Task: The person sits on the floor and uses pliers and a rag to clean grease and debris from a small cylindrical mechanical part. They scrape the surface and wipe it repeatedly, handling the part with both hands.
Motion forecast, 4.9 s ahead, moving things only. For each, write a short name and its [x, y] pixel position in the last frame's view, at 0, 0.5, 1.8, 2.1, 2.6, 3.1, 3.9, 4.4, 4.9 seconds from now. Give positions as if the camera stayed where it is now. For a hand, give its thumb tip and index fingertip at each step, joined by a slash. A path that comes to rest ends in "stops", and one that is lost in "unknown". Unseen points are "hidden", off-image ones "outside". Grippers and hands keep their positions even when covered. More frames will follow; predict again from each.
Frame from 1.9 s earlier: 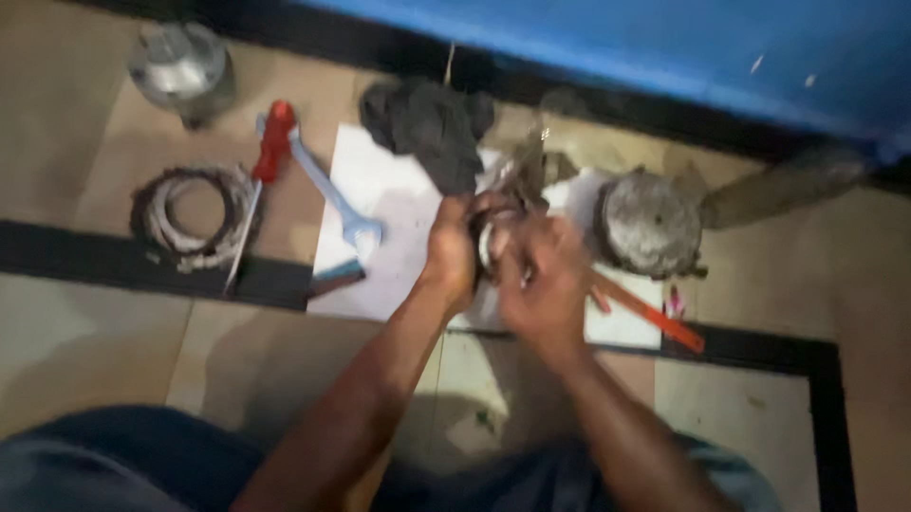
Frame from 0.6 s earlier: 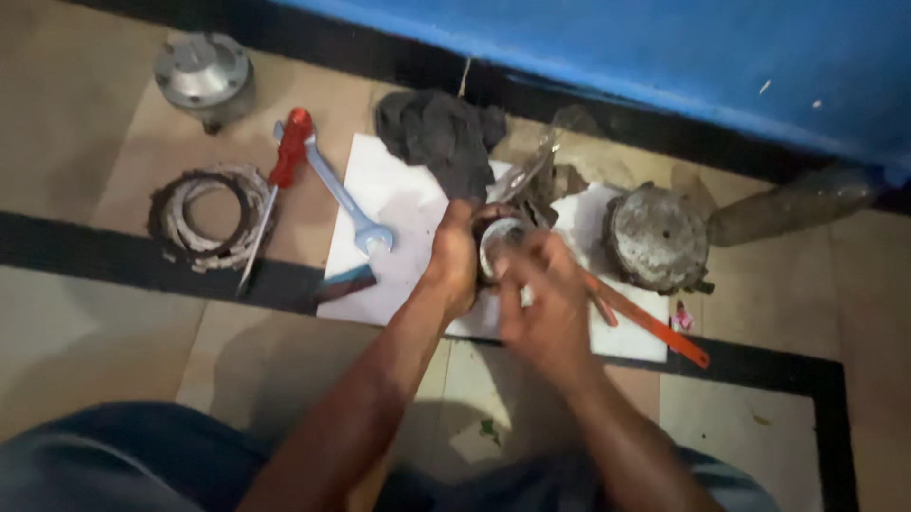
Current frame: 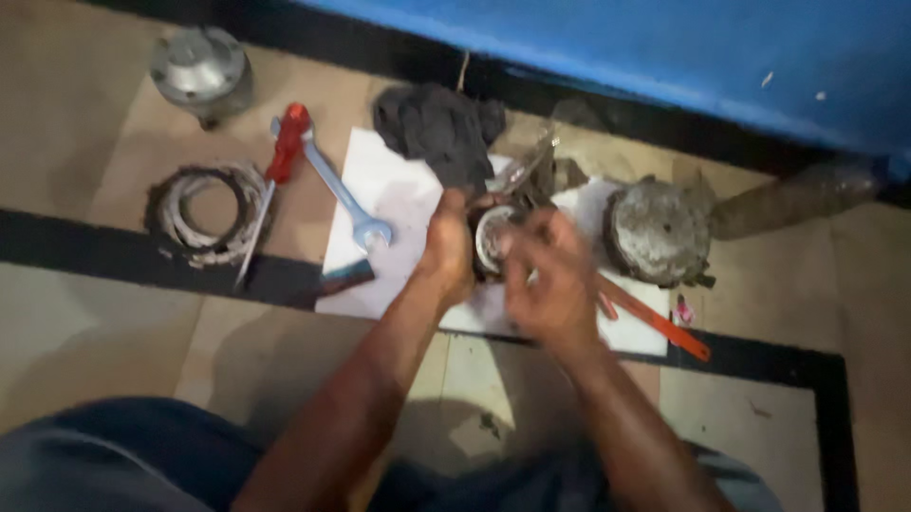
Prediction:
small cylindrical metal part: [494, 239] [500, 249] [508, 247] [520, 243] [511, 246] [507, 248] [498, 257] [503, 248] [507, 242]
small dark scrap of sandpaper: hidden hidden [528, 227] [553, 212] [524, 217] [513, 222] hidden hidden hidden
left hand: [464, 195]/[505, 204] [474, 196]/[523, 216] [497, 199]/[523, 204] [501, 200]/[529, 207] [499, 206]/[523, 208] [496, 208]/[520, 210] [497, 203]/[526, 209] [494, 202]/[522, 207] [492, 202]/[523, 202]
right hand: [502, 247]/[493, 227] [517, 239]/[501, 216] [533, 228]/[528, 218] [549, 224]/[547, 204] [540, 224]/[537, 202] [527, 229]/[528, 202] [511, 237]/[509, 210] [519, 233]/[516, 209] [519, 237]/[514, 216]

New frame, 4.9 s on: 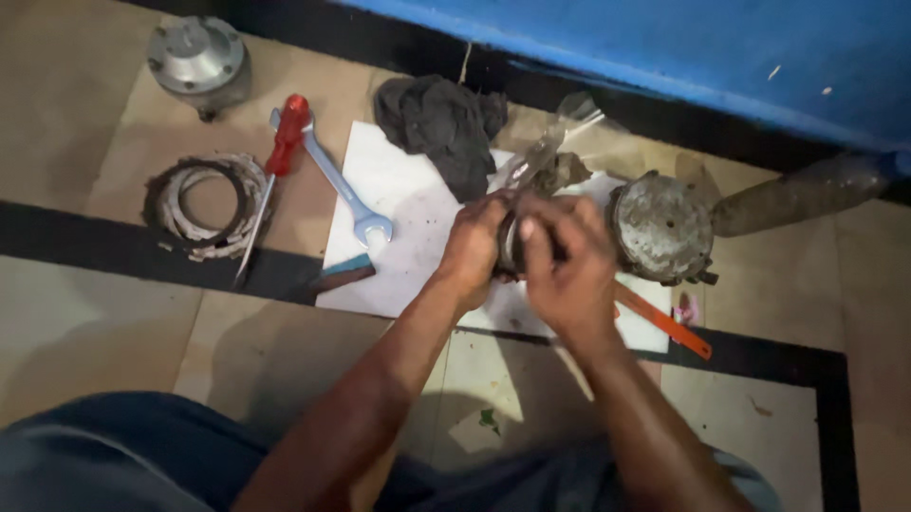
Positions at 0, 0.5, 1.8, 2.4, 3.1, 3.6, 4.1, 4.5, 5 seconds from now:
small cylindrical metal part: [508, 242] [500, 213] [516, 227] [511, 230] [515, 229] [512, 230] [511, 256] [503, 230] [510, 237]
small dark scrap of sandpaper: hidden [509, 242] [497, 259] [493, 253] [503, 256] [510, 241] [518, 226] [514, 251] hidden
left hand: [494, 202]/[525, 202] [457, 171]/[507, 179] [494, 185]/[540, 204] [492, 190]/[534, 202] [493, 188]/[541, 208] [488, 185]/[534, 201] [497, 192]/[538, 208] [492, 188]/[534, 203] [483, 188]/[524, 202]
right hand: [520, 238]/[516, 216] [517, 259]/[519, 237] [505, 266]/[512, 248] [500, 264]/[511, 247] [503, 263]/[512, 249] [515, 254]/[522, 245] [517, 246]/[530, 245] [519, 247]/[532, 248] [522, 250]/[532, 255]

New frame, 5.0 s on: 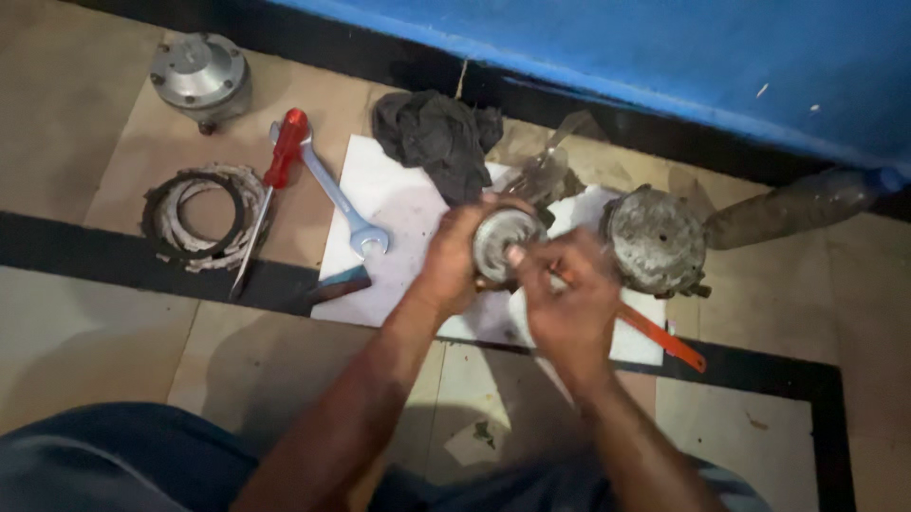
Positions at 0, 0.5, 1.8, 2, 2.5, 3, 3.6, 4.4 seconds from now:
small dark scrap of sandpaper: hidden hidden hidden [542, 211] [540, 220] [523, 233] [527, 246] [521, 259]
right hand: [517, 256]/[527, 261] [522, 248]/[539, 262] [516, 248]/[533, 265] [527, 246]/[544, 263] [529, 257]/[540, 274] [529, 246]/[543, 258] [532, 247]/[538, 272] [539, 247]/[550, 267]

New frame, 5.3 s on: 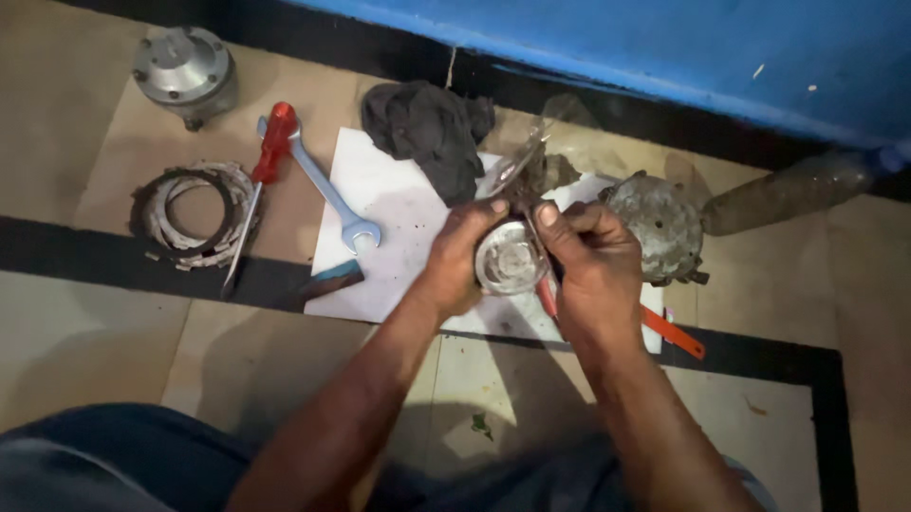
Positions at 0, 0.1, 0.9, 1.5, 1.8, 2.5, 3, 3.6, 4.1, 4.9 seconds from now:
small cylindrical metal part: [510, 257] [497, 244] [523, 271] [513, 266] [464, 210] [498, 227] [500, 233] [499, 229] [497, 225] [498, 234]
small dark scrap of sandpaper: [537, 216] [527, 235] hidden hidden hidden [506, 239] [511, 232] [515, 227] [514, 212] [502, 237]
left hand: [480, 195]/[523, 209] [471, 185]/[519, 201] [506, 217]/[525, 226] [502, 211]/[528, 219] [429, 164]/[474, 173] [462, 185]/[505, 189] [468, 192]/[509, 198] stops
right hand: [540, 238]/[550, 259] [535, 233]/[549, 256] [529, 229]/[547, 254] [511, 237]/[542, 261] [576, 211]/[580, 231] [507, 236]/[521, 237] [513, 237]/[526, 237] [510, 225]/[520, 227] [515, 233]/[521, 233] [508, 232]/[516, 227]

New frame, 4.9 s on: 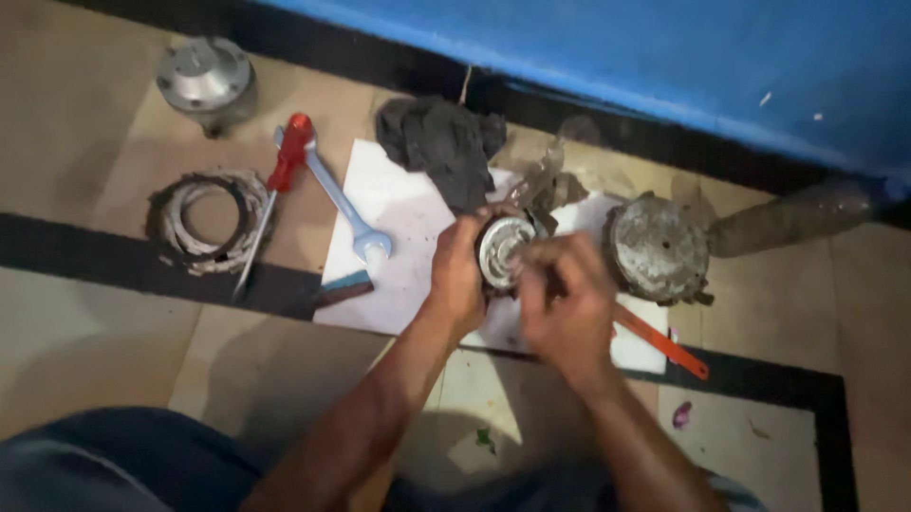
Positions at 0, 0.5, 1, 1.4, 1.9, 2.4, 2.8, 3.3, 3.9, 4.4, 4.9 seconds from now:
small cylindrical metal part: [507, 252] [505, 252] [506, 250] [506, 255] [504, 246] [519, 252] [519, 263] [487, 231] [485, 244] [478, 272] [476, 276]
orange hacksaw blade: [638, 327] [638, 327] [638, 327] [638, 327] [638, 327] [638, 327] [638, 327] [638, 327] [663, 352] [539, 289] [505, 277]
small dark scrap of sandpaper: [514, 256] [507, 266] [508, 263] [513, 266] [596, 227] [544, 217] [538, 228] [533, 237] hidden hidden hidden
left hand: [477, 213]/[515, 217] [476, 206]/[512, 207] [477, 212]/[513, 214] [477, 215]/[517, 216] [473, 203]/[514, 210] [495, 215]/[531, 223] [499, 218]/[532, 223] [446, 190]/[488, 199] [507, 289]/[493, 209] [487, 305]/[470, 239] [498, 306]/[485, 240]
right hand: [520, 251]/[527, 246] [522, 257]/[528, 251] [520, 268]/[525, 257] [522, 263]/[531, 255] [590, 232]/[594, 233] [536, 246]/[538, 240] [531, 263]/[529, 270] [535, 251]/[543, 252] [563, 295]/[571, 274] [545, 297]/[537, 261] [519, 285]/[519, 256]

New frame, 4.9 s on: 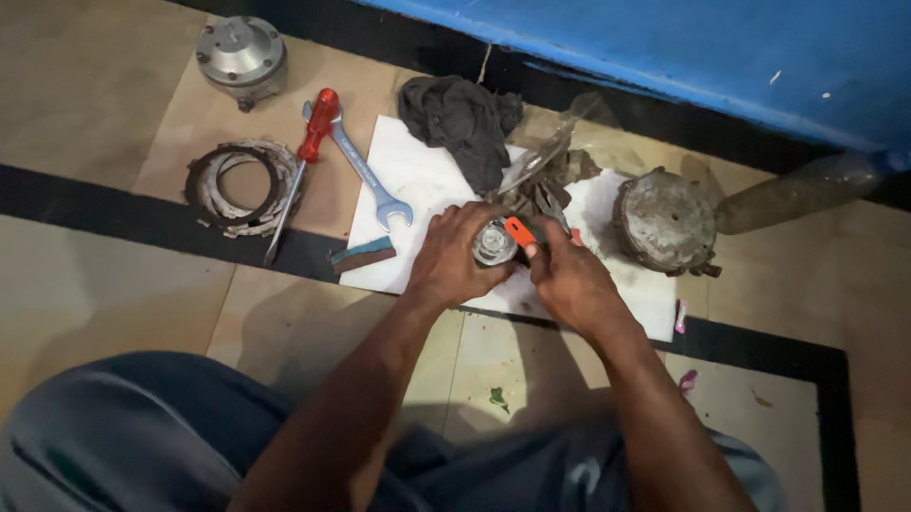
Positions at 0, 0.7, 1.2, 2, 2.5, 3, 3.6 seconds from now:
left hand: [513, 272]/[502, 209] [518, 274]/[519, 227] stops
right hand: [533, 251]/[534, 225] [531, 263]/[521, 225] [532, 270]/[528, 235] stops

